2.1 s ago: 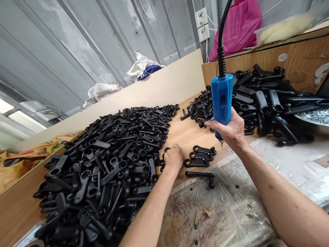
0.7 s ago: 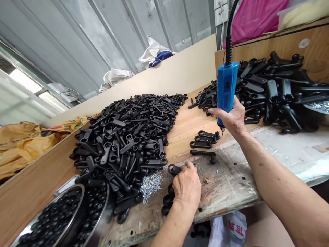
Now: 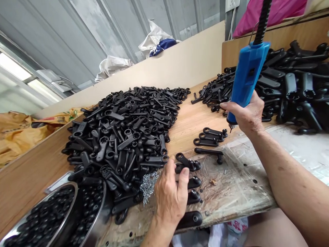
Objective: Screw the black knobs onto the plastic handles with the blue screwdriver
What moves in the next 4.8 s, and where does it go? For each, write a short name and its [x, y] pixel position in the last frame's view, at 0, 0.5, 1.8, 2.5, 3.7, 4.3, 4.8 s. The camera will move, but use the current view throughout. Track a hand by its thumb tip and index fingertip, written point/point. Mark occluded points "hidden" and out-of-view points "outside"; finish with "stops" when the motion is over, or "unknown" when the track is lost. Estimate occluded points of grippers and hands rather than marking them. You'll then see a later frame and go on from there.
blue electric screwdriver: [247, 81] [250, 78] [240, 81] [246, 81] [246, 72] [245, 77] [244, 82]
left hand: [185, 171]/[176, 159] [177, 169]/[171, 155] [178, 164]/[186, 165] [181, 162]/[190, 164] [183, 148]/[184, 142] [185, 209]/[192, 194] [187, 205]/[196, 194]
right hand: [220, 102]/[233, 97] [220, 104]/[232, 100] [219, 104]/[229, 101] [219, 105]/[229, 103] [219, 103]/[231, 97] stops

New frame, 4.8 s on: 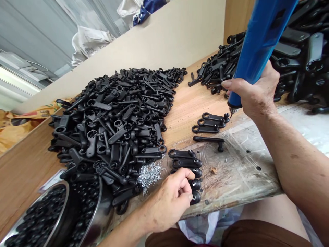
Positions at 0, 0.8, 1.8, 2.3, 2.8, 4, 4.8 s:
blue electric screwdriver: [260, 47] [259, 46] [271, 29] [181, 97] [183, 100] [189, 112] [178, 120]
black plastic handle with knob: [182, 154] [182, 154] [184, 153] [189, 154] [190, 154] [187, 153] [187, 153]
black plastic handle with knob: [187, 163] [187, 163] [189, 164] [198, 165] [200, 165] [197, 163] [196, 163]
black plastic handle with knob: [185, 200] [185, 200] [185, 197] hidden hidden [189, 194] [188, 195]
left hand: [186, 199]/[195, 185] [188, 192]/[193, 177] [208, 200]/[194, 154] [199, 170]/[198, 154] [201, 170]/[199, 155] [200, 173]/[198, 154] [203, 181]/[196, 155]
right hand: [222, 81]/[239, 71] [222, 82]/[239, 72] [224, 85]/[230, 71] [171, 120]/[177, 94] [174, 119]/[180, 90] [173, 148]/[178, 106] [175, 143]/[174, 101]

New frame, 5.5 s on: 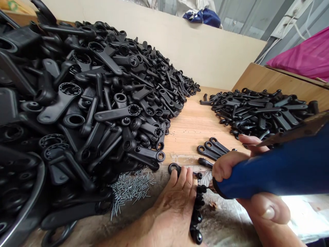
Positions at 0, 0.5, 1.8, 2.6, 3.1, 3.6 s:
blue electric screwdriver: [280, 168] [285, 174] [273, 181] [270, 182] [265, 195] [285, 205]
left hand: [204, 236]/[197, 179] outside/[198, 180] outside/[198, 180] outside/[198, 181] outside/[199, 181] outside/[198, 181]
right hand: [265, 220]/[245, 138] outside/[284, 132] unknown

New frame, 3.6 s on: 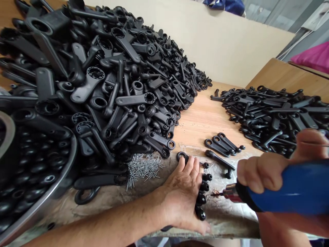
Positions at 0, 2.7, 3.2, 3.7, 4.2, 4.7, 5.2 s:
blue electric screwdriver: [293, 189] hidden hidden outside hidden outside outside
black plastic handle with knob: [192, 161] [193, 161] [193, 161] [192, 160] [186, 182] [161, 212] hidden
black plastic handle with knob: [197, 176] [198, 175] [198, 175] [196, 175] [192, 200] [166, 226] hidden
black plastic handle with knob: [195, 186] [195, 186] [196, 186] [192, 189] [183, 206] [158, 231] hidden
black plastic handle with knob: [192, 199] [193, 198] [193, 199] [189, 198] [177, 215] [153, 238] hidden
black plastic handle with knob: [187, 217] [187, 216] [188, 216] [183, 212] [172, 231] outside hidden
left hand: [214, 234]/[203, 170] [214, 232]/[203, 168] [215, 233]/[203, 168] [216, 236]/[205, 165] [191, 245]/[191, 191] [157, 246]/[171, 218] [198, 236]/[195, 235]

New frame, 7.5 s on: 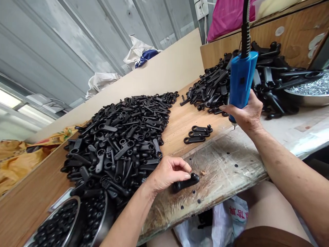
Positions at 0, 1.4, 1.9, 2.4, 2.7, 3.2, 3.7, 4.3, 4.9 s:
blue electric screwdriver: [241, 84] [240, 84] [234, 90] [235, 89] [239, 86] [239, 86] [239, 87] stops
black plastic handle with knob: [194, 140] [194, 140] [194, 139] [186, 142] [174, 158] [177, 167] [182, 165] [181, 166] [178, 168]
black plastic handle with knob: [198, 134] [198, 134] [198, 134] [189, 137] [178, 154] [180, 160] [181, 160] [181, 159] [177, 160]
black plastic handle with knob: [202, 129] [202, 129] [202, 129] [191, 133] [181, 147] [180, 152] stops
left hand: [190, 177]/[190, 175] [196, 178]/[197, 163] [209, 145]/[195, 127] [200, 139]/[194, 130] [188, 155]/[186, 143] [191, 163]/[186, 149] [199, 162]/[183, 146] [196, 170]/[178, 147] [174, 183]/[178, 190]
right hand: [219, 106]/[232, 96] [219, 106]/[228, 94] [218, 107]/[226, 94] [218, 107]/[227, 98] [218, 107]/[229, 103] [217, 109]/[229, 104] unknown

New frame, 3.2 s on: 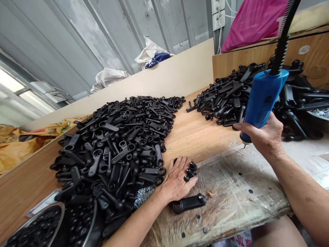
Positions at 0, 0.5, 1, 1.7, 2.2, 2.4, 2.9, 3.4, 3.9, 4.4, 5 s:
blue electric screwdriver: [262, 102] [262, 102] [262, 103] [260, 104] [240, 103] [206, 94] [189, 123] [186, 125] [182, 125] [190, 121] [181, 132]
black plastic handle with knob: [189, 203] [189, 203] [189, 203] [183, 196] [186, 193] [187, 191] [193, 194] [195, 194] [195, 193] [194, 193] [193, 191]
black plastic handle with knob: [179, 180] [185, 179] [185, 180] [182, 183] [184, 183] [185, 182] [189, 183] [191, 183] [190, 183] [188, 182] [187, 182]
left hand: [195, 178]/[190, 160] [205, 179]/[188, 157] [202, 188]/[182, 157] [176, 201]/[179, 210] [204, 215]/[186, 161] [208, 210]/[192, 160] [207, 199]/[194, 163] [208, 195]/[195, 163] [208, 199]/[196, 164] stops

